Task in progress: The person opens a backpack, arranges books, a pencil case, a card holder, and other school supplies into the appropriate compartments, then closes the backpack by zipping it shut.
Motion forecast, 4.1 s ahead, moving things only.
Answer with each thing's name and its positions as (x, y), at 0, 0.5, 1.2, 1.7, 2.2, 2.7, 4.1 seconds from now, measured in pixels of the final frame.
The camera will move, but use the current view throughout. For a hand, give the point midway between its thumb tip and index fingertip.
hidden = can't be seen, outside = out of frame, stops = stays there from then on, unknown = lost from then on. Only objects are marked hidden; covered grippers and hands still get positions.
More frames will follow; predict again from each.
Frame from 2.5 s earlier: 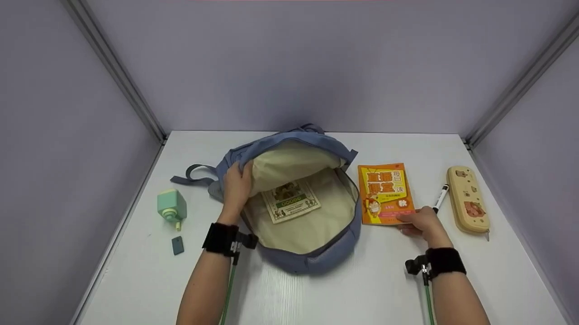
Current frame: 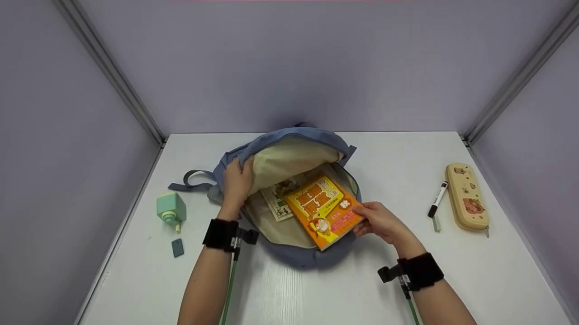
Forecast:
orange book: (326, 211) (318, 210) (302, 205) (294, 195) (295, 193) (295, 193) hidden
left hand: (247, 163) (249, 163) (248, 166) (249, 166) (249, 168) (258, 180) (285, 214)
right hand: (349, 211) (342, 209) (328, 204) (322, 195) (329, 189) (345, 166) (342, 198)

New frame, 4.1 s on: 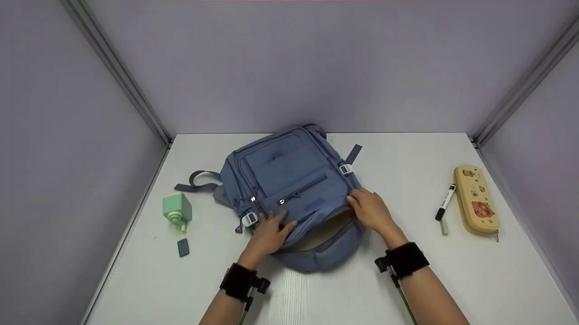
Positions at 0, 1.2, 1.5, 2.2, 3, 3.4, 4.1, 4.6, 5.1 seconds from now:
blue backpack: (295, 195) (308, 196) stops
right hand: (348, 200) (342, 226) (342, 224) (373, 194) (360, 182) (357, 184) (355, 187) (369, 187) (368, 191)

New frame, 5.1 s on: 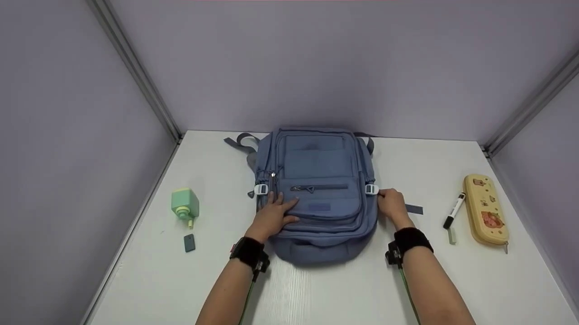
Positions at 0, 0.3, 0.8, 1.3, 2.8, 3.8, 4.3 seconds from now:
left hand: (297, 210) (297, 209) (299, 208) (298, 208) (316, 210) stops
right hand: (376, 195) (377, 199) (378, 209) (383, 217) (381, 212) (382, 223) (381, 226)

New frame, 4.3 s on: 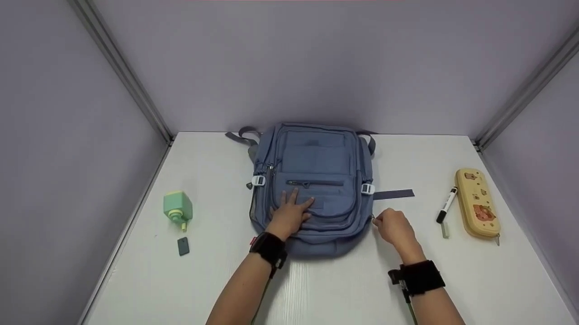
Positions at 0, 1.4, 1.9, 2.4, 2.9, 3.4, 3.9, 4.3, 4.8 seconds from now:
left hand: (311, 207) (310, 201) (312, 204) (345, 243) (344, 249) (342, 244) (327, 242) (304, 244) (289, 242)
right hand: (375, 223) (358, 245) (357, 248) (351, 251) (347, 242) (352, 226) (356, 224) (360, 223) (353, 228)

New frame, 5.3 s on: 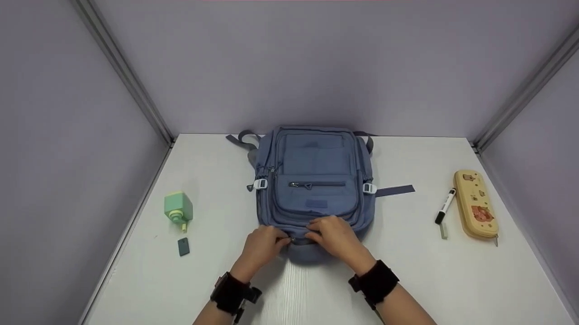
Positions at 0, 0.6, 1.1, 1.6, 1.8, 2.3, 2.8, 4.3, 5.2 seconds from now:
blue backpack: (315, 192) (315, 192) (316, 194) (317, 194) (316, 194) (317, 194) (318, 196) (321, 203) (318, 203)
left hand: (287, 242) (281, 239) (273, 238) (260, 231) (254, 227) (249, 219) (251, 210) (254, 189) (280, 223)
right hand: (304, 233) (308, 236) (311, 236) (313, 236) (313, 236) (313, 237) (313, 242) (321, 245) (326, 235)

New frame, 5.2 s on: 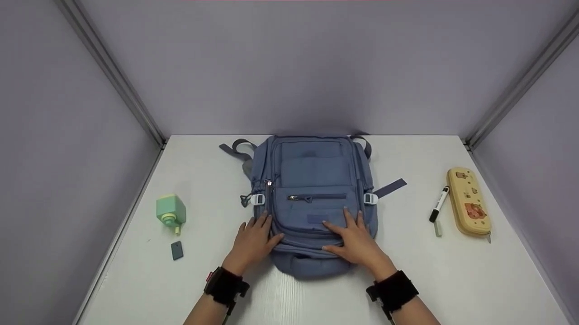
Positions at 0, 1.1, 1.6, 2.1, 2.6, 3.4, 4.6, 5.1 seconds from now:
left hand: (275, 225) (262, 178) (259, 183) (262, 184) (262, 193) (262, 202) (261, 211) (262, 226)

